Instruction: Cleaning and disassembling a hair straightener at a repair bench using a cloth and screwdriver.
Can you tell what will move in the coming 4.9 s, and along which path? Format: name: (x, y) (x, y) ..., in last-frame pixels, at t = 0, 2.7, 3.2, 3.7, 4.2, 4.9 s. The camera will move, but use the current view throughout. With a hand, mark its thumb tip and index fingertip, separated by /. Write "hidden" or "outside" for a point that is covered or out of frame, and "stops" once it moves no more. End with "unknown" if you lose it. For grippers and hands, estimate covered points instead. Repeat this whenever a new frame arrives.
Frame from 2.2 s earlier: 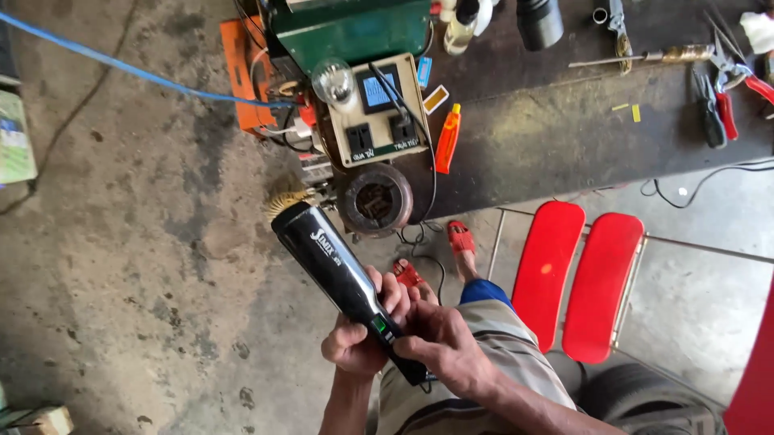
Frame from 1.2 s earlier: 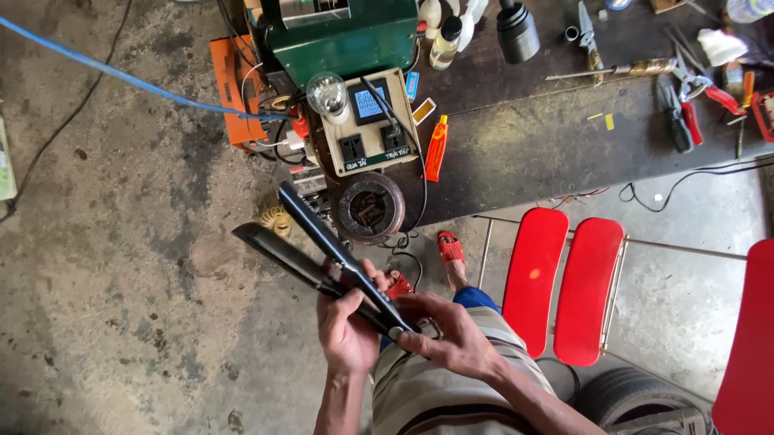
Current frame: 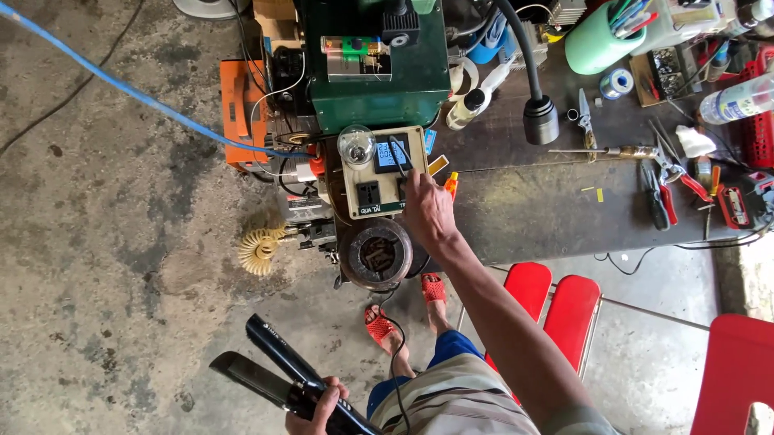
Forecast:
black hair straightener: (300, 384) (537, 204) (574, 179) (582, 187) (555, 187) (561, 179)
red folding chair: (550, 324) (550, 324) (671, 335) (643, 361) (643, 361) hidden
left hand: (336, 379)/(335, 383) (526, 202)/(544, 204) (569, 181)/(582, 202) (570, 184)/(586, 184) (549, 199)/(568, 198) (589, 212)/(561, 180)

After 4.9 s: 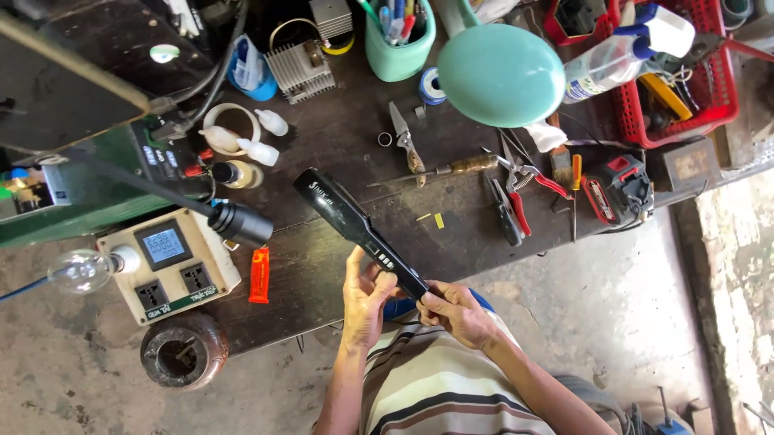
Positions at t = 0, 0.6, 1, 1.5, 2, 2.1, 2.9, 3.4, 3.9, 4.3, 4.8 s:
black hair straightener: (363, 239) (358, 237) (361, 250) (367, 245) (364, 250) (361, 250) (358, 251) (364, 257) (363, 243) (359, 241) (351, 236)
round silver hinge cap: hidden hidden hidden hidden (396, 292) (394, 293) hidden hidden (393, 298) (390, 296) (378, 289)
left hand: (394, 276)/(367, 239) (385, 279)/(362, 248) (392, 284)/(375, 268) (392, 294)/(381, 275) (384, 296)/(382, 269) (387, 294)/(381, 265) (389, 294)/(386, 264) (394, 299)/(391, 276) (380, 285)/(381, 265) (376, 279)/(379, 264) (362, 273)/(369, 261)
right hand: (422, 296)/(415, 300) (397, 315)/(396, 289) (397, 308)/(387, 301) (414, 299)/(397, 300) (401, 307)/(396, 289) (399, 311)/(399, 287) (400, 316)/(408, 291) (403, 314)/(407, 289) (391, 311)/(392, 293) (392, 314)/(392, 296) (385, 308)/(387, 289)

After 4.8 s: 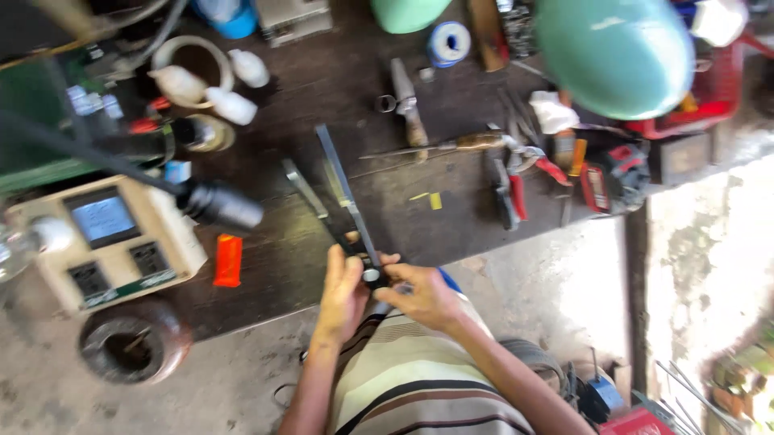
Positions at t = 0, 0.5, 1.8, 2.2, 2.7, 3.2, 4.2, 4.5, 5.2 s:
small black-handled screwdriver: (503, 196) (503, 196) (505, 236) (438, 270) (423, 268) (381, 245) (375, 217) stops
round silver hinge cap: (370, 275) (354, 274) (364, 265) (363, 265) (351, 271) (331, 281) (333, 279) (335, 279) hidden
left hand: (353, 258)/(361, 244) (373, 275)/(344, 243) (373, 272)/(346, 262) (381, 281)/(336, 256) (369, 276)/(340, 262) (337, 286)/(327, 264) (339, 282)/(329, 262) (340, 283)/(328, 263) (340, 286)/(327, 274)
right hand: (376, 296)/(378, 275) (503, 247)/(501, 239) (496, 240)/(504, 227) (438, 276)/(433, 268) (415, 264)/(412, 263) (353, 262)/(373, 258) (345, 257)/(365, 256) (346, 259)/(365, 254) (333, 277)/(363, 254)

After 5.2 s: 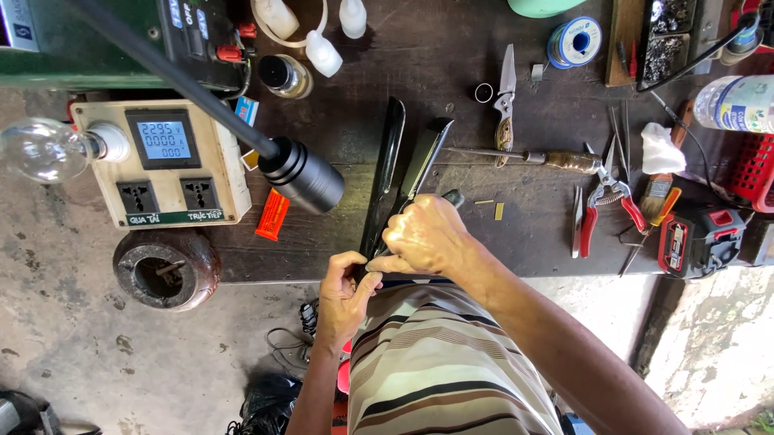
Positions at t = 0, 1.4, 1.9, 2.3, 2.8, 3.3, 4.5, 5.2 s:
black hair straightener: (397, 193) (392, 193) (393, 194) (398, 196) (409, 199) (409, 198) (376, 196) (368, 190)
small black-handled screwdriver: (429, 216) (439, 258) (428, 273) (436, 275) (442, 267) (446, 254) (444, 237) (417, 244)
round silver hinge cap: hidden (412, 246) (407, 257) (416, 258) (424, 254) hidden (428, 223) (427, 219)
left hand: (376, 274)/(365, 257) (366, 277)/(357, 247) (371, 277)/(378, 251) (381, 289)/(390, 263) (390, 295)/(399, 267) (387, 291)/(398, 265) (356, 253)/(406, 261) (370, 271)/(361, 249)
right hand: (374, 264)/(408, 248) (411, 256)/(414, 251) (411, 259)/(407, 261) (417, 261)/(415, 261) (426, 261)/(425, 255) (430, 249)/(428, 243) (430, 231)/(432, 220) (395, 246)/(397, 243)

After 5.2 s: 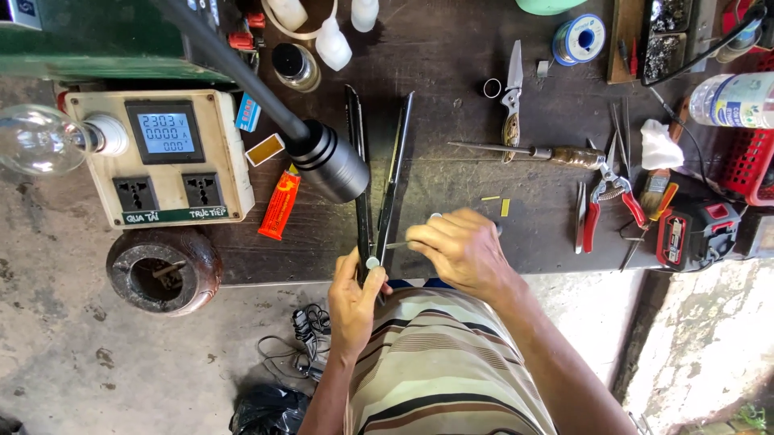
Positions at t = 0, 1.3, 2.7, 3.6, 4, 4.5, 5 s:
black hair straightener: (376, 187) (360, 190) (358, 193) (367, 192) (380, 190) (411, 194) (406, 196)
small black-handled screwdriver: (429, 240) (392, 188) (394, 189) (435, 290) (464, 260) (519, 242) (577, 223)
left hand: (380, 270)/(369, 248) (357, 260)/(350, 258) (358, 258)/(351, 257) (395, 267)/(367, 237) (416, 261)/(410, 239) (448, 267)/(444, 246) (445, 268)/(435, 250)
right hand: (407, 243)/(409, 240) (364, 243)/(372, 229) (364, 247)/(367, 231) (433, 275)/(428, 285) (467, 262)/(466, 254) (579, 214)/(595, 204) (585, 240)/(588, 241)

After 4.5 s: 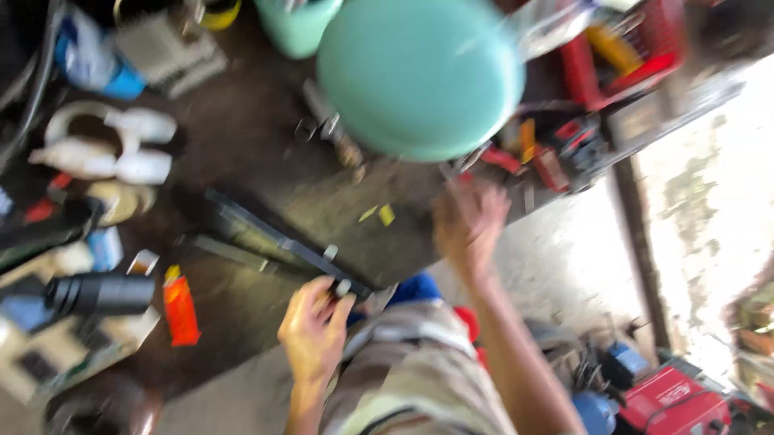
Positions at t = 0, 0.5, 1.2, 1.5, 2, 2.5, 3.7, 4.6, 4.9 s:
small black-handled screwdriver: (412, 239) (449, 201) stops
metal tweezers: hidden hidden (355, 299) (356, 299) (352, 299) (353, 300) (350, 301) (339, 286) (278, 316)
left hand: (347, 297)/(334, 281) (352, 297)/(335, 286) (352, 298)/(341, 285) (350, 299)/(339, 286) (350, 295)/(342, 283) (350, 295)/(341, 283) (345, 294)/(339, 286) (355, 304)/(318, 300) (299, 327)/(273, 326)
right hand: (444, 194)/(450, 179) (449, 218)/(450, 218) (361, 310)/(360, 306) (358, 309)/(355, 307) (359, 310)/(358, 305) (358, 310)/(360, 308) (354, 308)/(353, 310) (337, 286)/(345, 283) (266, 321)/(288, 314)

